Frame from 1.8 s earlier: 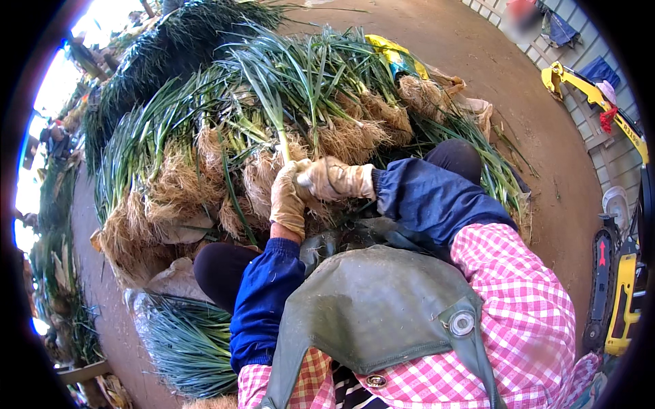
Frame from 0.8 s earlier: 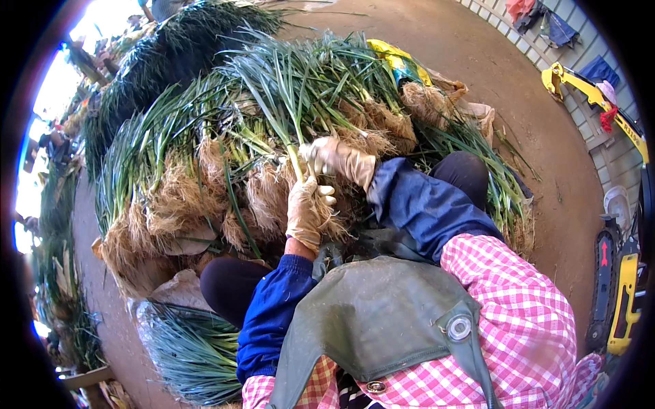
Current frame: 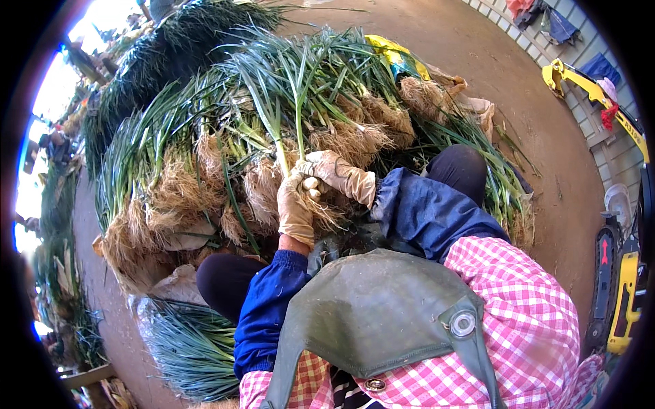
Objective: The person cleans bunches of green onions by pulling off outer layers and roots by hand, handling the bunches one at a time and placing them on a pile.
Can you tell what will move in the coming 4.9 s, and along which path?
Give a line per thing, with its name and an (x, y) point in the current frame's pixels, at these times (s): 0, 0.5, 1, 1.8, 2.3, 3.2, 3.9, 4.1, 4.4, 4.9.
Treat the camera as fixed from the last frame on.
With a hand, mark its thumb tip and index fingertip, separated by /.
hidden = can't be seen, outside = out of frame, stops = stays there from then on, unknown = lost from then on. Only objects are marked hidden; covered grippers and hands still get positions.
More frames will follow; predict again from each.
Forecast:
bunch of green onions: (289, 149) (289, 153) (289, 146) (276, 137) (248, 164) (290, 186) (281, 170) (261, 185) (270, 184) (215, 172)
left hand: (298, 170)/(304, 168) (282, 169)/(301, 169) (282, 170)/(305, 173) (290, 153)/(306, 152) (266, 168)/(276, 168) (320, 193)/(330, 191) (303, 176)/(314, 168) (278, 188)/(295, 175) (294, 196)/(316, 185) (249, 183)/(238, 156)
right hand: (298, 165)/(299, 173) (315, 198)/(323, 204) (294, 170)/(304, 180) (364, 211)/(362, 206) (323, 117)/(323, 122) (299, 127)/(308, 131) (395, 197)/(391, 192) (353, 172)/(357, 164) (281, 138)/(277, 150) (490, 146)/(495, 148)

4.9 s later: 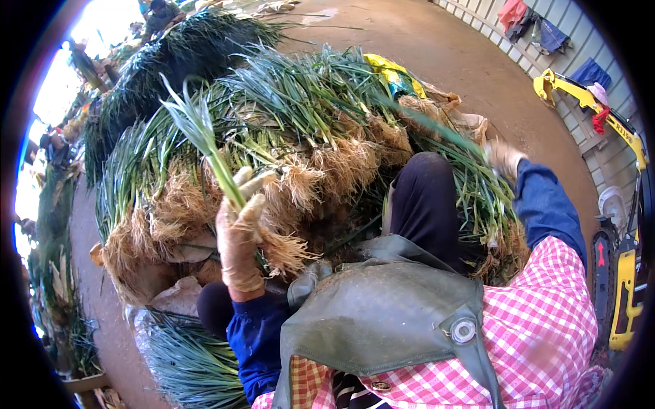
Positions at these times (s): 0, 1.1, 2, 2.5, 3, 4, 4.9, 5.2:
bunch of green onions: (227, 184) (264, 175) (271, 177) (272, 177) (284, 168) (297, 167) (299, 178) (302, 178)
green onion stalks with roots: hidden (312, 91) (313, 131) (333, 120) (311, 139) hidden hidden hidden
left hand: (261, 195)/(249, 169) (299, 184)/(308, 173) (306, 181)/(313, 173) (308, 183)/(315, 174) (319, 171)/(323, 162) (310, 180)/(319, 170) (315, 187)/(322, 180) (317, 192)/(324, 185)
right hand: (483, 159)/(487, 160) (327, 68)/(322, 72) (311, 140)/(319, 133) (330, 111)/(323, 117) (333, 136)/(328, 146) (482, 151)/(485, 147) (331, 208)/(327, 215) (326, 166)/(326, 177)

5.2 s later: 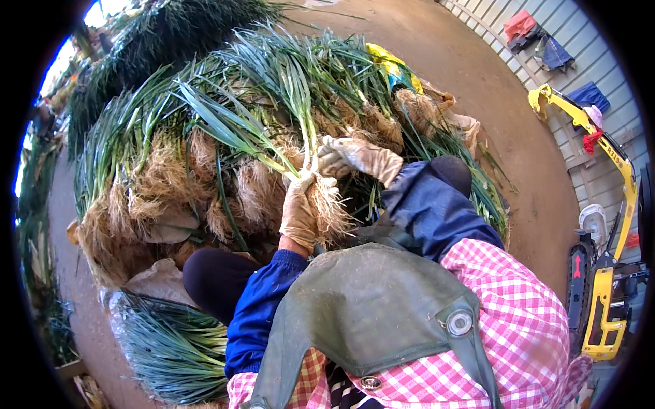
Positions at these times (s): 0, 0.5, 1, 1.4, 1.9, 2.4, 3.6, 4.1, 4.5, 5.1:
bunch of green onions: (297, 160) (286, 159) (299, 162) (297, 171) (293, 168) (283, 176) (298, 163) (292, 167) (301, 165) (286, 170)
left hand: (312, 175)/(318, 169) (304, 163)/(308, 164) (318, 184)/(321, 181) (319, 185)/(320, 184) (310, 179)/(316, 174) (314, 183)/(316, 181) (316, 179)/(328, 177) (327, 186)/(324, 186) (323, 180)/(328, 181) (313, 188)/(314, 188)
right hand: (322, 150)/(320, 161) (334, 139)/(330, 143) (307, 158)/(303, 161) (306, 158)/(312, 162) (358, 201)/(358, 193) (285, 138)/(291, 134) (304, 135)/(290, 147) (304, 158)/(310, 162) (316, 164)/(317, 162) (304, 150)/(304, 153)

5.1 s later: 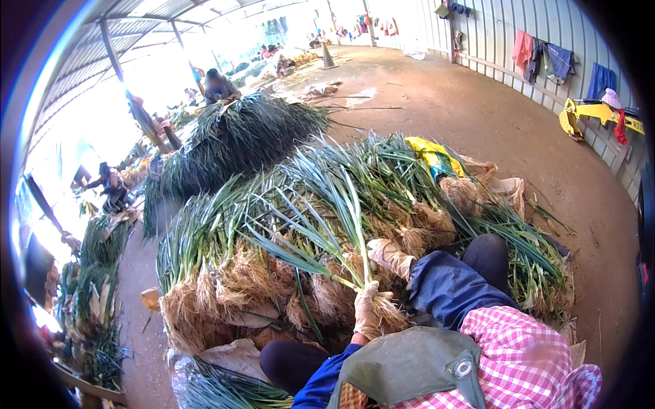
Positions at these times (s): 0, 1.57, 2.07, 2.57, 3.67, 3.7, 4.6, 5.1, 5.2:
bunch of green onions: (352, 270) (358, 264) (336, 258) (165, 168) (324, 270) (326, 269) (337, 268) (348, 281) (349, 282)
left hand: (374, 283)/(376, 284) (375, 275)/(383, 275) (338, 274)/(343, 269) (184, 193)/(192, 185) (345, 272)/(350, 266) (346, 271)/(351, 263) (354, 278)/(363, 273) (379, 292)/(378, 293) (381, 292)/(380, 294)
right hand: (367, 252)/(367, 254) (378, 289)/(372, 290) (411, 287)/(411, 288) (374, 242)/(378, 245) (376, 265)/(371, 267) (376, 269)/(371, 269) (382, 235)/(386, 237) (339, 254)/(348, 243) (338, 250)/(346, 240)

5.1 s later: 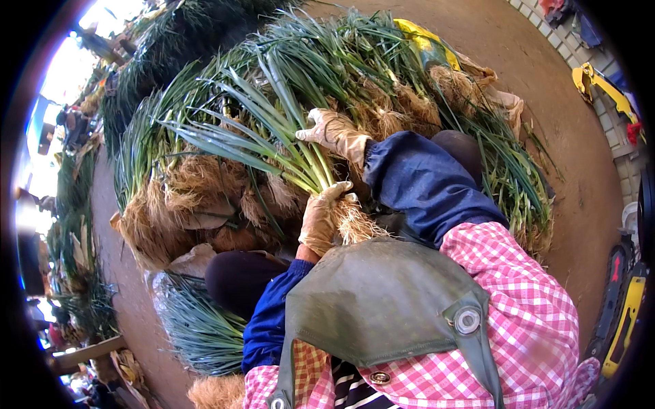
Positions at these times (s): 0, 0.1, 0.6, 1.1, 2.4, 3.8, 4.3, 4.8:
bunch of green onions: (309, 170) (310, 170) (292, 172) (296, 173) (302, 172) (301, 171) (283, 150) (208, 163)
left hand: (345, 186)/(345, 186) (348, 186)/(347, 188) (325, 183)/(326, 180) (317, 186)/(327, 176) (321, 187)/(328, 181) (324, 182)/(332, 174) (331, 187)/(340, 179) (247, 152)/(258, 141)
right hand: (299, 136)/(313, 123) (299, 131)/(310, 120) (308, 132)/(306, 139) (305, 158)/(306, 168) (316, 165)/(319, 174) (268, 128)/(266, 129) (265, 185)/(261, 185) (516, 140)/(516, 134)

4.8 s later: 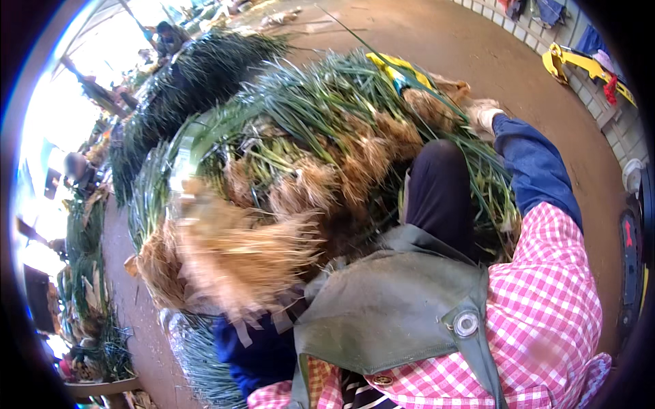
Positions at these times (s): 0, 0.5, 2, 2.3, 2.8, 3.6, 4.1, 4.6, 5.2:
bunch of green onions: (205, 204) (240, 213) (290, 208) (287, 215) (284, 211) (276, 217) (280, 213) (285, 211) (289, 214)
green onion: hidden hidden hidden hidden hidden hidden (310, 130) (292, 178) (295, 178)
left hand: (235, 193)/(243, 184) (266, 220)/(270, 218) (311, 215)/(324, 202) (316, 220)/(323, 214) (304, 219)/(310, 210) (304, 221)/(305, 211) (308, 213)/(314, 208) (314, 207)/(319, 201) (317, 214)/(321, 208)
right hand: (472, 136)/(472, 131) (315, 175)/(318, 174) (309, 158)/(301, 173) (282, 184)/(289, 175) (320, 192)/(310, 199) (362, 131)/(369, 133) (316, 137)/(315, 140) (303, 193)/(304, 194) (292, 184)/(303, 170)

